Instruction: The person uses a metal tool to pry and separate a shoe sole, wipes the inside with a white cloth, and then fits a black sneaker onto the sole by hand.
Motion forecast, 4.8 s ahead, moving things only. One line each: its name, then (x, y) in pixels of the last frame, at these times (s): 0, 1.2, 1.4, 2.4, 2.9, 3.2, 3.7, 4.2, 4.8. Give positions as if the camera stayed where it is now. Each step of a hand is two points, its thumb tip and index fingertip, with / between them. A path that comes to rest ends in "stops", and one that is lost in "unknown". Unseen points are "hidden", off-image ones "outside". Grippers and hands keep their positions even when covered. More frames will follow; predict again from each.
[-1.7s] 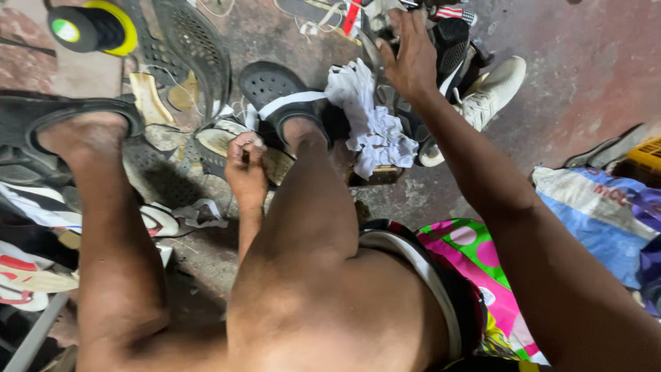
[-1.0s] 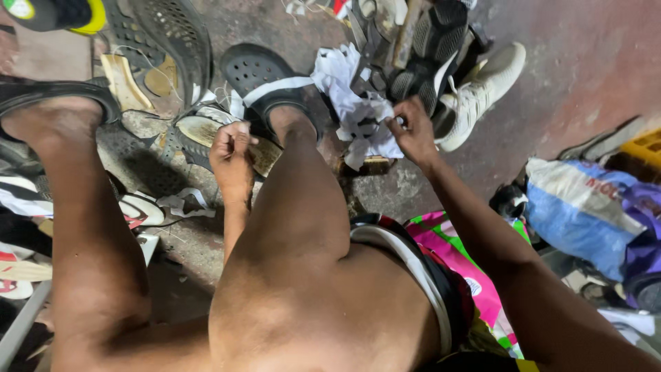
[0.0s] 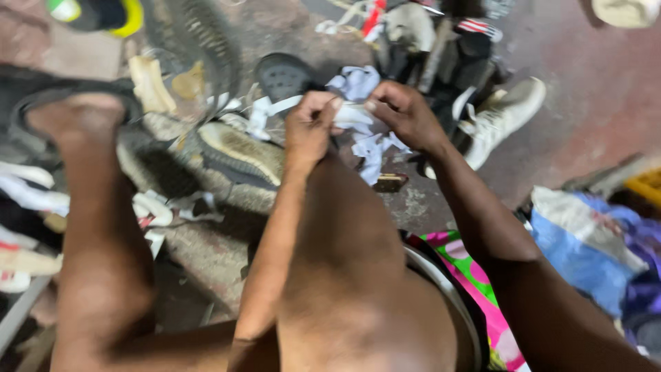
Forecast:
small white cloth scrap: (351, 114) (288, 118) (294, 112) (305, 92) (333, 78) (342, 63) (320, 28) (296, 76) (293, 71)
large tattered white cloth: (364, 122) (363, 91) stops
clear glass bottle: hidden hidden hidden hidden hidden hidden (280, 72) (281, 125) (270, 122)
left hand: (338, 103)/(340, 104) (274, 118)/(276, 117) (278, 118)/(280, 114) (299, 103)/(289, 100) (238, 14)/(208, 4) unknown
right hand: (368, 107)/(372, 109) (282, 136)/(276, 108) (294, 116)/(292, 110) (305, 101)/(303, 96) (331, 78)/(333, 80) (341, 68)/(344, 71) (318, 42)/(317, 30) (297, 79)/(303, 75) (296, 76)/(307, 80)

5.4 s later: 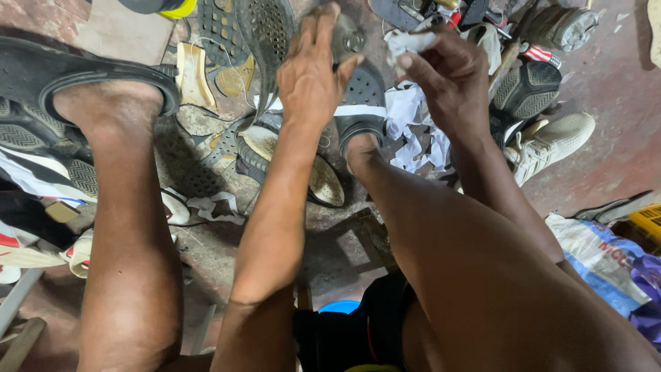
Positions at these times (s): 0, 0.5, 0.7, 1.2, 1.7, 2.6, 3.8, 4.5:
small white cloth scrap: (407, 44) (412, 56) (421, 66) (490, 208) outside outside outside outside
clear glass bottle: (346, 43) (328, 18) stops
dark perforated rubber shoe sole: (264, 39) (264, 39) (272, 30) (153, 172) outside outside outside outside
left hand: (359, 59)/(330, 6) (335, 53)/(306, 5) (291, 45)/(245, 35) (158, 203)/(183, 177) outside outside outside outside
right hand: (402, 59)/(403, 63) (404, 69)/(404, 62) (414, 79)/(413, 72) (487, 221)/(479, 205) outside outside outside outside

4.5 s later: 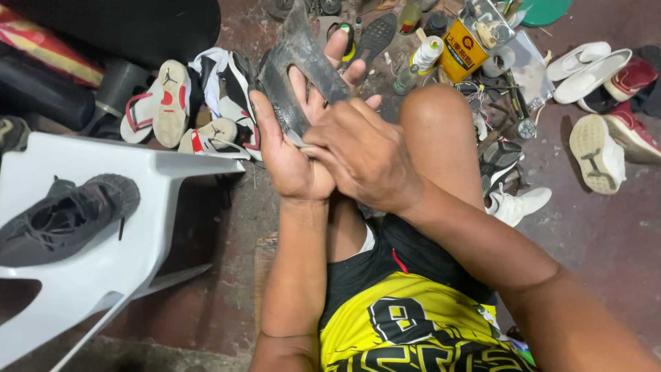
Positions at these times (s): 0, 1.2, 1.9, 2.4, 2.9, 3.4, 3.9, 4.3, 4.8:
small white cloth scrap: (306, 145) (324, 118) (339, 158) (333, 118) (329, 91) (313, 142) (324, 104) (309, 147) (315, 109)
dark perforated rubber shoe sole: (297, 74) (292, 94) (293, 98) (303, 96) (306, 91) (285, 72) (289, 95) (279, 87) (282, 101)
left hand: (251, 93)/(314, 46) (245, 105)/(304, 59) (234, 103)/(286, 51) (263, 120)/(320, 68) (279, 126)/(336, 100) (246, 109)/(321, 81) (247, 118)/(321, 72) (240, 125)/(311, 68) (245, 131)/(304, 95)
right hand: (318, 158)/(319, 144) (335, 141)/(330, 130) (346, 162)/(339, 143) (345, 120)/(341, 100) (343, 103)/(341, 88) (335, 120)/(327, 110) (336, 114)/(331, 105) (328, 136)/(322, 128) (326, 121)/(323, 108)

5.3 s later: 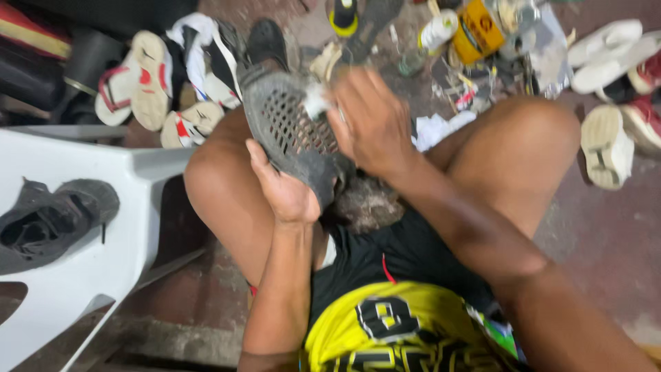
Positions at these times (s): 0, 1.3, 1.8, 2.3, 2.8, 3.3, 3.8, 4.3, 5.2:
small white cloth scrap: (317, 101) (297, 173) (280, 113) (337, 120) (306, 105) (358, 105) (282, 162) (333, 137) (545, 121)
dark perforated rubber shoe sole: (291, 132) (295, 120) (317, 158) (300, 149) (314, 144) (302, 148) (302, 128) (307, 152) (319, 161)
left hand: (243, 142)/(287, 105) (248, 140)/(300, 102) (271, 138)/(313, 104) (248, 148)/(288, 100) (263, 139)/(312, 107) (241, 142)/(279, 95) (254, 148)/(294, 106) (256, 146)/(291, 107) (280, 145)/(318, 109)
right hand: (331, 115)/(332, 97) (308, 163)/(304, 153) (307, 115)/(303, 105) (342, 121)/(339, 111) (309, 123)/(304, 113) (351, 108)/(352, 101) (295, 161)/(288, 151) (332, 149)/(325, 140) (525, 124)/(530, 116)

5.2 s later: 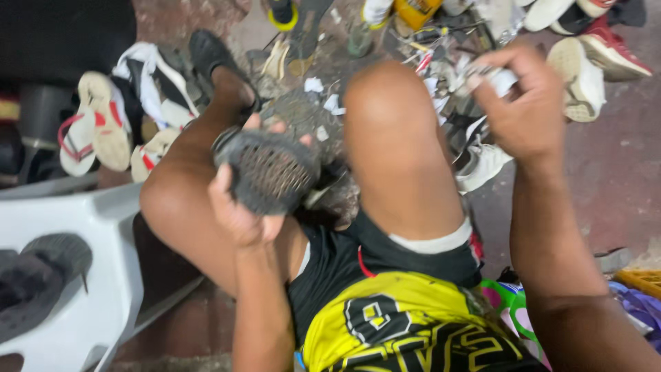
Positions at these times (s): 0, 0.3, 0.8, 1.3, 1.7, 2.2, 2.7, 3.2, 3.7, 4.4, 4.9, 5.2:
small white cloth scrap: (492, 80) (430, 154) hidden hidden hidden hidden hidden hidden hidden hidden hidden hidden
large tattered white cloth: (439, 98) (439, 98) (422, 100) (415, 97) (420, 90) (407, 103) (405, 120) (406, 100) stops
dark perforated rubber shoe sole: (266, 170) (264, 167) (226, 161) (268, 115) (264, 112) (244, 113) (249, 111) (226, 118) (279, 93) (325, 132) (355, 132) (353, 135)
long thin metal tool: hidden hidden hidden hidden hidden hidden hidden hidden (433, 79) (482, 55) (454, 101) (442, 107)
left hand: (218, 165)/(255, 118) (207, 161)/(255, 126) (188, 141)/(199, 136) (241, 106)/(258, 112) (229, 100)/(246, 126) (206, 99)/(222, 120) (210, 89)/(222, 108) (264, 2)/(286, 44) (245, 81)/(253, 86) (311, 111)/(309, 109) (354, 93)/(343, 84) (348, 93)/(340, 88)
right hand: (473, 87)/(476, 77) (428, 154)/(432, 139) (389, 88)/(392, 87) (376, 106)/(378, 106) (385, 121)/(383, 117) (437, 82)/(433, 86) (411, 107)/(418, 99) (459, 68)/(465, 65) (418, 96)/(446, 87) (476, 71)/(479, 64) (420, 110)/(435, 102) (398, 125)/(414, 113)

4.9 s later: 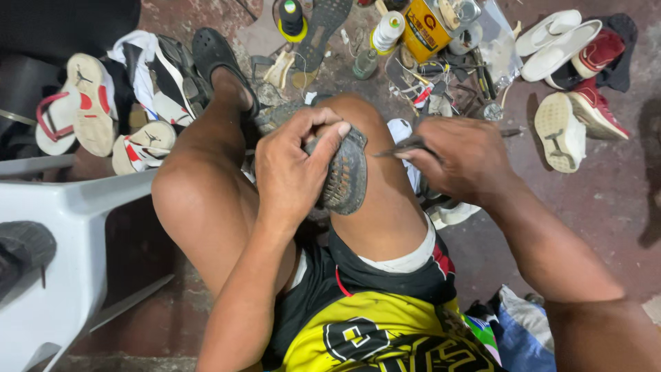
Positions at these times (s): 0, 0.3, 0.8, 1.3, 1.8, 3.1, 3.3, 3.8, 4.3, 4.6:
long thin metal tool: (444, 144) (432, 150) (437, 149) (432, 162) (431, 169) (422, 152) (426, 146) (432, 168) (434, 173) (438, 172)
left hand: (343, 129)/(331, 118) (337, 128)/(329, 121) (337, 127)/(329, 121) (337, 127)/(331, 123) (326, 129)/(323, 130) (340, 155)/(326, 121) (328, 145)/(329, 130) (324, 134)/(324, 131) (324, 134)/(322, 134) (327, 138)/(323, 137)
right hand: (409, 149)/(425, 143) (386, 163)/(403, 153) (382, 167)/(403, 157) (376, 176)/(398, 165) (365, 167)/(389, 162) (364, 148)/(392, 148) (368, 155)/(398, 152) (369, 170)/(396, 166) (377, 182)/(399, 172) (381, 187)/(407, 177)

